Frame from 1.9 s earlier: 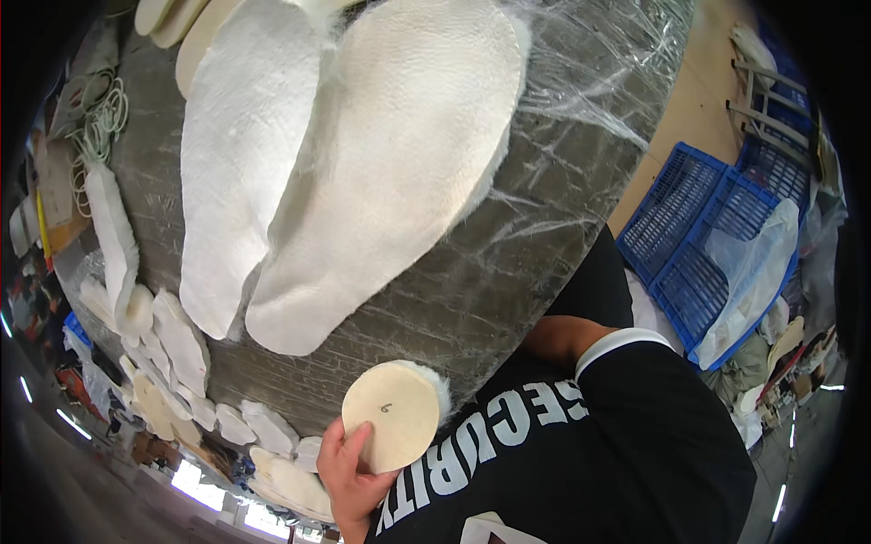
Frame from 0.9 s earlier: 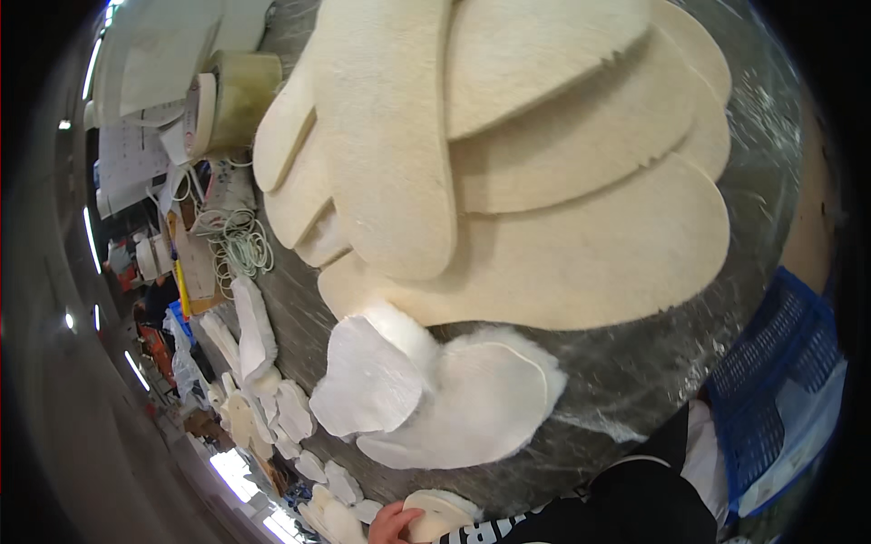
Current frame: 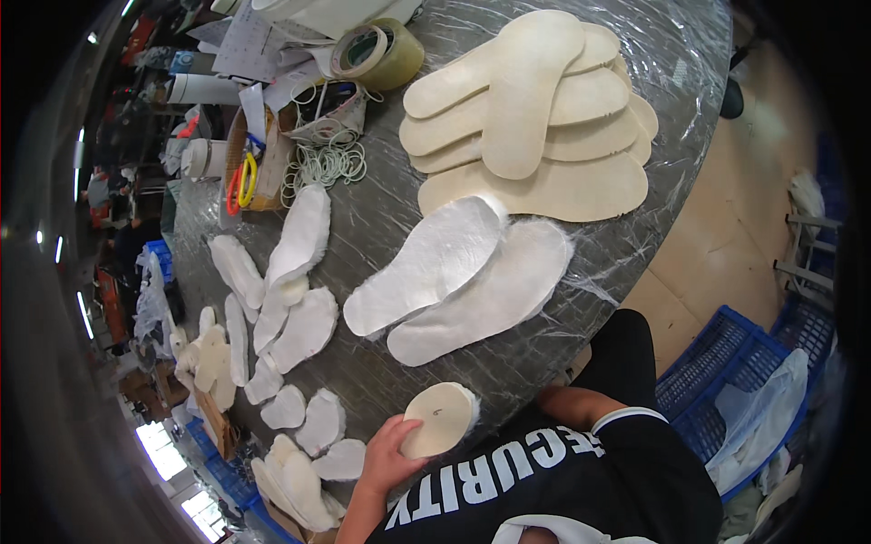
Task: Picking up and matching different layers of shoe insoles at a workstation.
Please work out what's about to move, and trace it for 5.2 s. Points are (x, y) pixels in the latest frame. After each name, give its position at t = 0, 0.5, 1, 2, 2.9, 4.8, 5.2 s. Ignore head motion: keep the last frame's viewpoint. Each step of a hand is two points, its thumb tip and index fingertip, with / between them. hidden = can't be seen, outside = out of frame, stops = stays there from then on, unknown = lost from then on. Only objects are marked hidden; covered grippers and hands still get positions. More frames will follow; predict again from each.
beige foam insole marked 6: (433, 423) (429, 409) (429, 398) (436, 400) (444, 448) (392, 486) (400, 449)
white fleece insole: (474, 408) (469, 394) (469, 387) (474, 409) (435, 431) (447, 396) (455, 405)
left hand: (429, 456)/(418, 423) (429, 445)/(412, 412) (432, 429)/(413, 401) (446, 436)/(420, 402) (431, 455)/(432, 450) (390, 534)/(364, 479) (376, 455)/(401, 417)

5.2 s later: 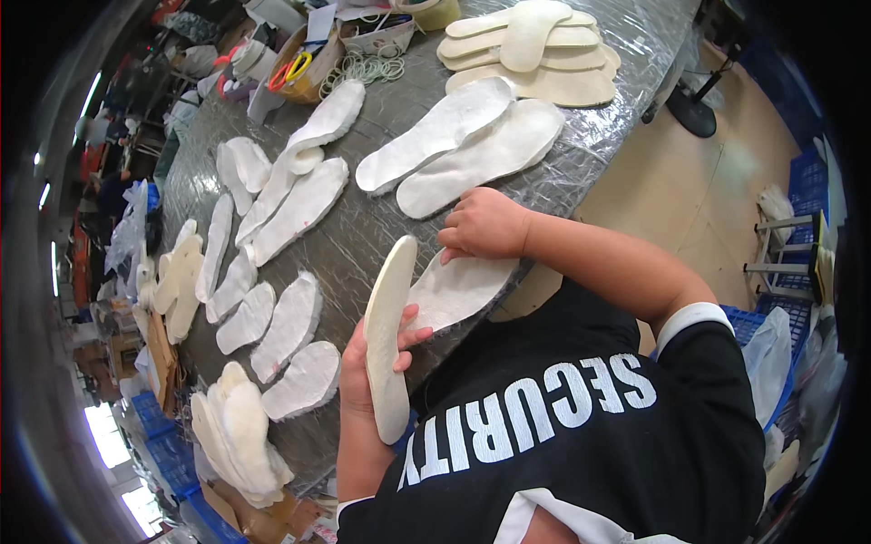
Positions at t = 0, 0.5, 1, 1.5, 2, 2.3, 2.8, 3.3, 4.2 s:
beige foam insole marked 6: (388, 337) (373, 338) (355, 350) (451, 279) (451, 282) (453, 280) (455, 278) (458, 274) (459, 271)
white fleece insole: (453, 290) (452, 285) (456, 279) (509, 258) (513, 269) stops
left hand: (361, 333)/(391, 305) (327, 355)/(383, 309) (360, 378)/(339, 329) (454, 332)/(416, 255) (457, 333)/(417, 258) (458, 331)/(421, 254) (457, 332)/(428, 250) (459, 326)/(432, 246) (452, 314)/(433, 247)
right hand: (445, 261)/(461, 242) (510, 281)/(512, 270) (522, 278)/(517, 263) (531, 249)/(510, 229) (530, 247)/(506, 232) (530, 248)/(504, 229) (531, 252)/(504, 229) (529, 248)/(504, 229) (523, 268)/(519, 258)

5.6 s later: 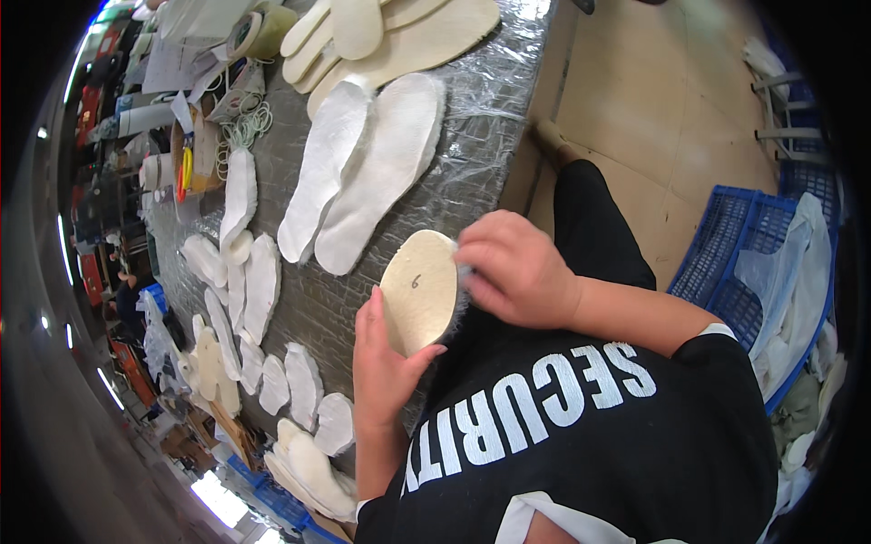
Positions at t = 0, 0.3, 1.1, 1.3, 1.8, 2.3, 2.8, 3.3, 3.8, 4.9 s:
beige foam insole marked 6: (415, 299) (413, 313) (426, 328) (425, 330) (431, 327) (413, 322) (394, 333) (400, 329) stops
white fleece insole: (460, 296) (446, 298) (408, 303) (407, 309) (414, 307) (386, 313) (372, 348) stops
left hand: (443, 352)/(375, 289) (425, 348)/(366, 296) (399, 338)/(396, 333) (390, 342)/(389, 342) (399, 338)/(397, 339) (373, 362)/(367, 350) (356, 350)/(370, 344) (365, 349)/(371, 347) (359, 354)/(368, 351) (361, 359)/(373, 358)
right hand: (468, 279)/(458, 250) (460, 307)/(429, 261) (493, 324)/(408, 289) (501, 324)/(410, 281) (504, 321)/(418, 279) (474, 327)/(398, 284) (380, 332)/(376, 324) stops

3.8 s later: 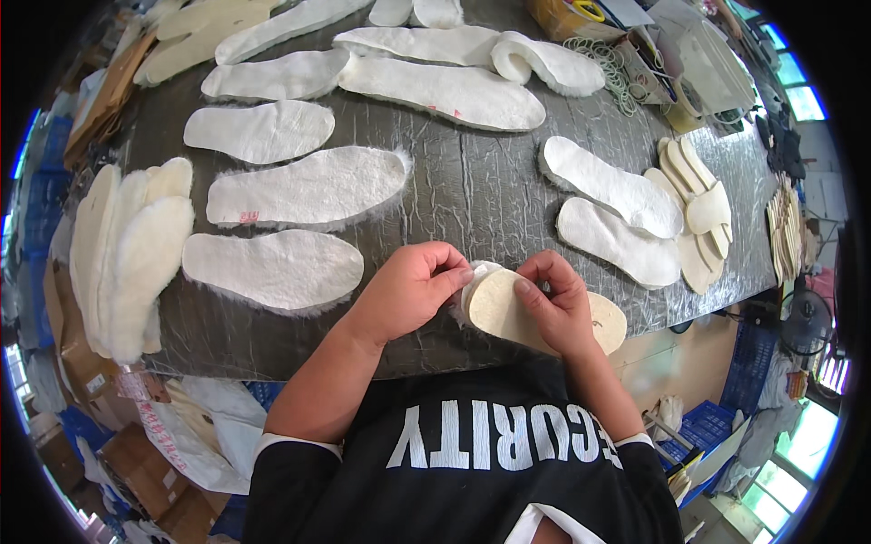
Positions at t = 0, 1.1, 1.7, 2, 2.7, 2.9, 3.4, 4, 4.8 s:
white fleece insole: (476, 279) (477, 283) (468, 296) (471, 292) (476, 286) (476, 286) (486, 286) (481, 287) (479, 313)
left hand: (467, 275)/(469, 281) (468, 283)/(471, 293) (458, 282)/(456, 286) (463, 287)/(461, 291) (464, 288)/(465, 293) (465, 291)/(465, 296) (462, 296)/(461, 302) (464, 303)/(462, 304) (456, 345)/(451, 319)
right hand: (513, 287)/(517, 282) (507, 292)/(516, 283) (508, 297)/(518, 296) (510, 291)/(516, 294) (510, 288)/(519, 292) (511, 287)/(518, 292) (513, 300)/(523, 299) (505, 299)/(518, 298) (466, 338)/(487, 331)

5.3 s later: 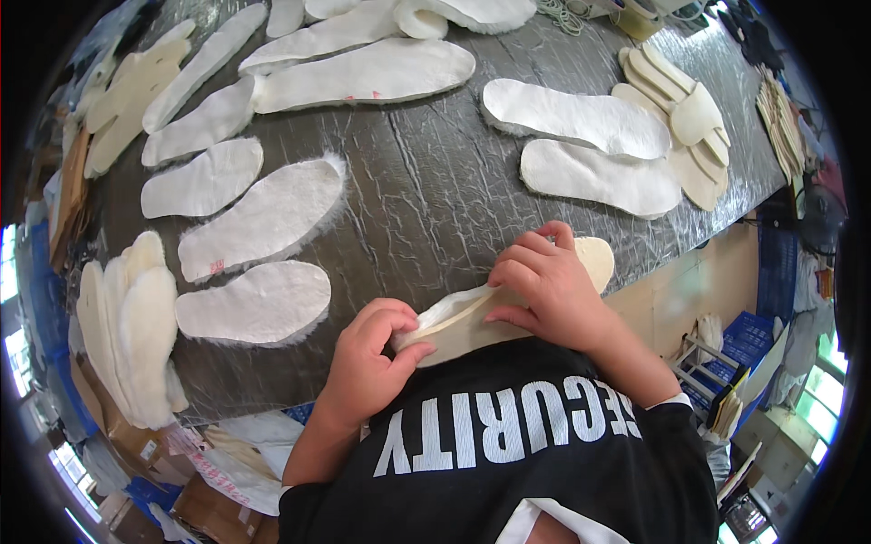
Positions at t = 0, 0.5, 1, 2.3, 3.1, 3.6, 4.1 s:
beige foam insole marked 6: (485, 324) (493, 335) (493, 345) (484, 361) (484, 355) (480, 353) (577, 297)
white fleece insole: (460, 303) (475, 326) (479, 336) (469, 356) (465, 355) (471, 356) (466, 349)
left hand: (430, 349)/(412, 324) (461, 375)/(453, 334) (462, 381)/(461, 347) (472, 337)/(468, 352) (463, 344)/(460, 351) (457, 350)/(454, 349) (464, 359)/(463, 345)
right hand: (490, 313)/(501, 281) (495, 350)/(494, 304) (505, 362)/(493, 319) (500, 369)/(507, 353) (500, 366)/(493, 340) (493, 363)/(491, 340) (489, 356)/(497, 337)

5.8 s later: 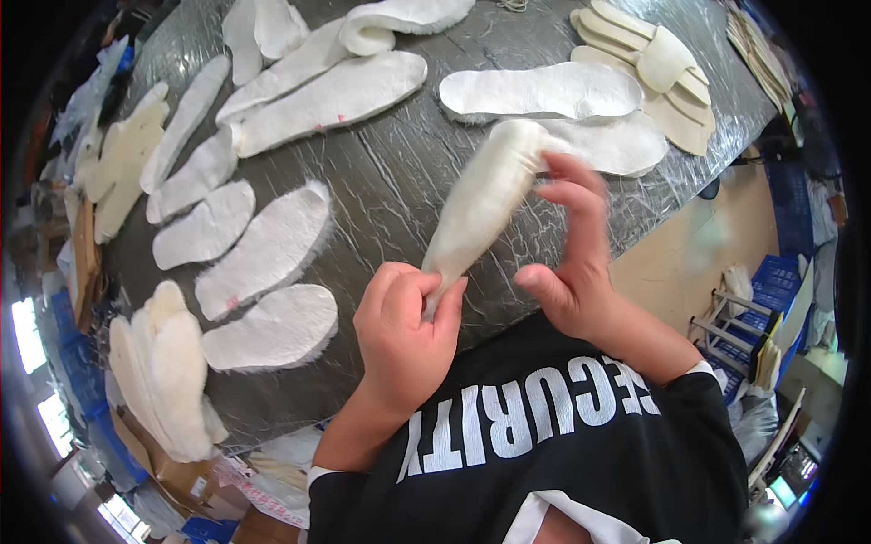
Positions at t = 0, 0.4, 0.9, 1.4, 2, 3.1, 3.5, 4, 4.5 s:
beige foam insole marked 6: hidden (461, 230) (457, 216) (471, 216) (468, 286) (411, 320) (412, 313) (418, 321) (404, 313)
white fleece insole: (479, 207) (444, 242) (447, 243) (461, 254) (476, 322) (467, 343) (448, 347) (455, 351) (443, 354)
left hand: (452, 289)/(436, 289) (447, 248)/(445, 261) (458, 255)/(458, 277) (389, 255)/(386, 257) (417, 312)/(400, 281) (411, 350)/(409, 344) (391, 329)/(386, 332) (405, 342)/(403, 337) (391, 323)/(382, 324)
right hand: (515, 263)/(541, 192) (484, 205)/(429, 211) (474, 223)/(431, 216) (497, 267)/(443, 224) (455, 267)/(437, 294) (417, 318)/(430, 315) (404, 310)/(418, 321) (427, 316)/(421, 327) (420, 313)/(420, 326)

